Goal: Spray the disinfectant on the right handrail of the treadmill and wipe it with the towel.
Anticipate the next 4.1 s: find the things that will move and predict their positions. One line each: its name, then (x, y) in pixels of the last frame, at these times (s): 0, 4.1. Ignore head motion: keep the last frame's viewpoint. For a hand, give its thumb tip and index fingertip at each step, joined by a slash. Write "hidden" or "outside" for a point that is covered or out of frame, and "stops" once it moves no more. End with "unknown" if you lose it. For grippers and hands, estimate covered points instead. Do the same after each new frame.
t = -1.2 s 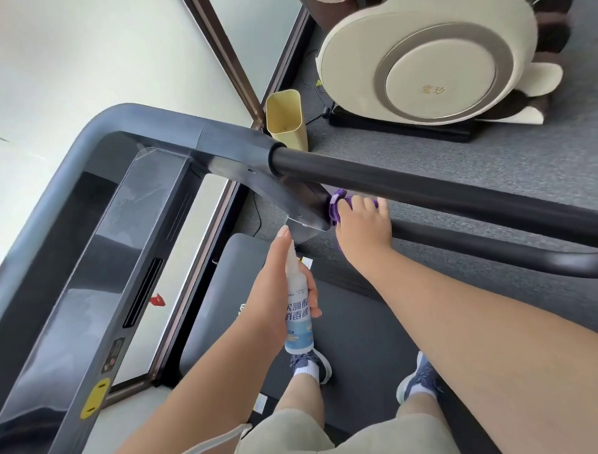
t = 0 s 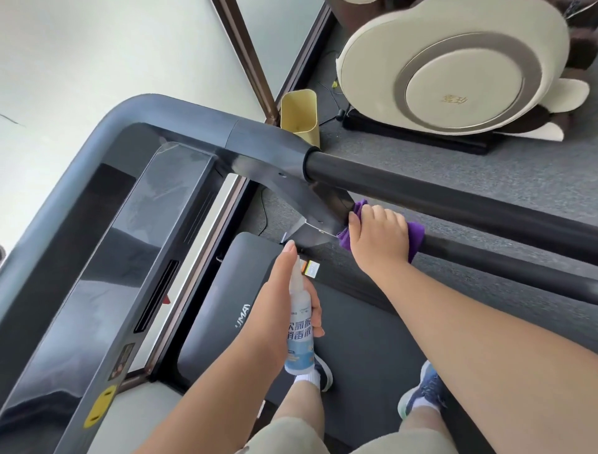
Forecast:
small white spray bottle with blue label: (299, 323) (501, 335)
purple towel: (383, 232) outside
left hand: (297, 250)/(312, 312) outside/(568, 346)
right hand: (355, 214)/(367, 227) outside

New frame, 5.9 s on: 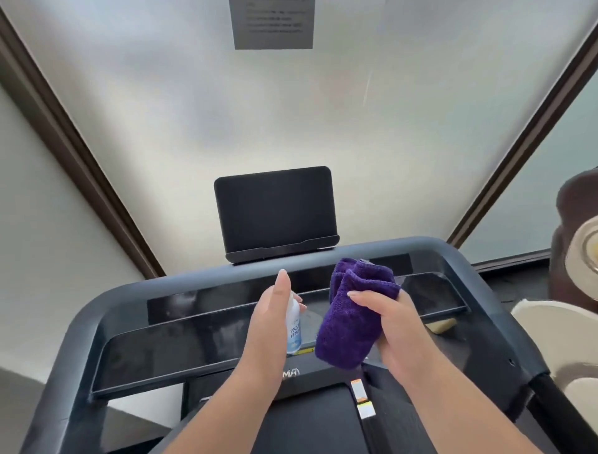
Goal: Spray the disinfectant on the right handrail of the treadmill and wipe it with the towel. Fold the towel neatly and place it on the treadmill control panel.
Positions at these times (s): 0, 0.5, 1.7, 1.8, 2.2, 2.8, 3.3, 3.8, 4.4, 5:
small white spray bottle with blue label: (292, 324) (247, 306) (237, 319) (237, 319) (237, 319) (237, 319) (238, 316) (212, 299) (105, 310) (96, 334)
purple towel: (355, 313) (326, 309) (323, 305) (320, 304) (336, 308) (373, 296) (386, 290) stops
left hand: (282, 271)/(299, 301) (227, 277)/(249, 296) (312, 304)/(301, 307) (312, 292)/(291, 298) (326, 298)/(310, 295) (354, 288)/(343, 279) (237, 299)/(212, 295) (198, 293)/(194, 309) (75, 303)/(83, 309) (99, 334)/(51, 312)
right hand: (348, 301)/(350, 278) (311, 282)/(318, 275) (335, 302)/(330, 275) (327, 300)/(321, 280) (349, 294)/(350, 285) (394, 281)/(393, 267) (247, 314)/(243, 282) (212, 316)/(207, 321) (92, 320)/(93, 316) (143, 339)/(135, 295)

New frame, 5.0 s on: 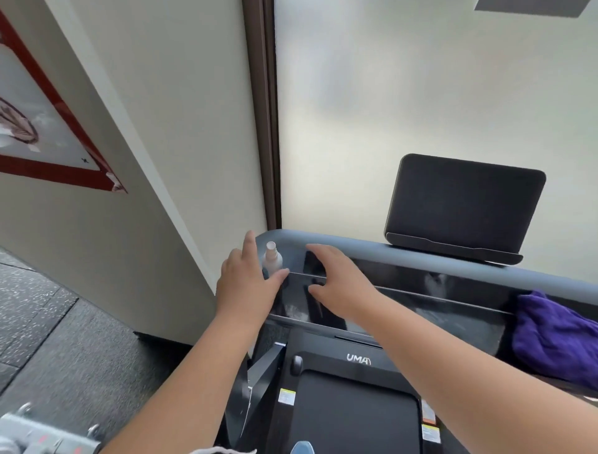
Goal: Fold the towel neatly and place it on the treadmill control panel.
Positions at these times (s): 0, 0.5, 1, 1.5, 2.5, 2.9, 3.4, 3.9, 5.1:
purple towel: (559, 339) (559, 339) (533, 334) (546, 343) (468, 271) (486, 275) (503, 221) (459, 366) (482, 318)
left hand: (282, 267)/(250, 233) (502, 304)/(511, 292) (547, 316)/(529, 297) (558, 320)/(558, 320) (462, 235)/(442, 229) (464, 208)/(444, 198) (440, 168)/(438, 161) (406, 346)/(387, 352) (420, 282)/(408, 288)
right hand: (313, 285)/(311, 243) (514, 311)/(531, 290) (582, 331)/(579, 315) (595, 342)/outside (558, 222)/(577, 225) outside outside (590, 379)/(581, 376) outside

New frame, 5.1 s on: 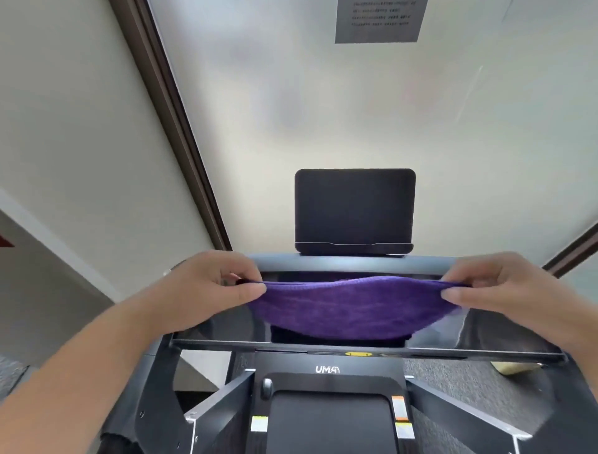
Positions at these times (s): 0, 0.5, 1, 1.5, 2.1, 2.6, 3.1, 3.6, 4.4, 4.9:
purple towel: (351, 307) (342, 338) (338, 335) (336, 336) (343, 319) stops
left hand: (264, 285)/(260, 292) (271, 315)/(270, 327) (264, 307)/(262, 315) (275, 342)/(282, 355) (285, 286)/(288, 286) (274, 324)/(277, 332) (336, 318)/(336, 286) (327, 317)/(320, 290) (302, 357)/(313, 302) (309, 366)/(313, 300)
right hand: (449, 296)/(441, 291) (403, 325)/(400, 329) (401, 306)/(410, 311) (403, 340)/(405, 367) (401, 288)/(399, 292) (410, 333)/(409, 342) (332, 310)/(340, 280) (351, 320)/(366, 293) (402, 323)/(411, 316) (393, 334)/(401, 341)

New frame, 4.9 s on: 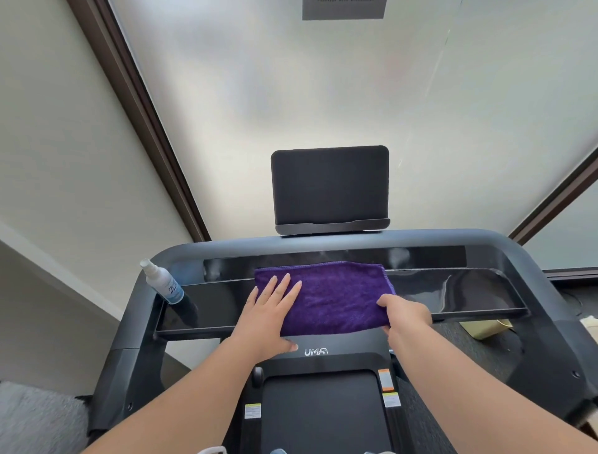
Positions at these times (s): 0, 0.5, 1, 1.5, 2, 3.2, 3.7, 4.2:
purple towel: (325, 298) (288, 289) (291, 293) (283, 298) (284, 296) (243, 302) (234, 302) (224, 302)
left hand: (298, 343)/(298, 280) (248, 260)/(280, 278) (275, 299)/(272, 300) (252, 295)/(254, 290) (268, 369)/(278, 319) (237, 300)/(237, 274) (226, 334)/(236, 287) (240, 336)/(227, 299)
right hand: (375, 304)/(383, 310) (296, 280)/(291, 283) (267, 315)/(266, 308) (317, 300)/(317, 291) (320, 346)/(306, 311) (267, 289)/(267, 289) (248, 289)/(251, 290) (243, 287)/(254, 292)

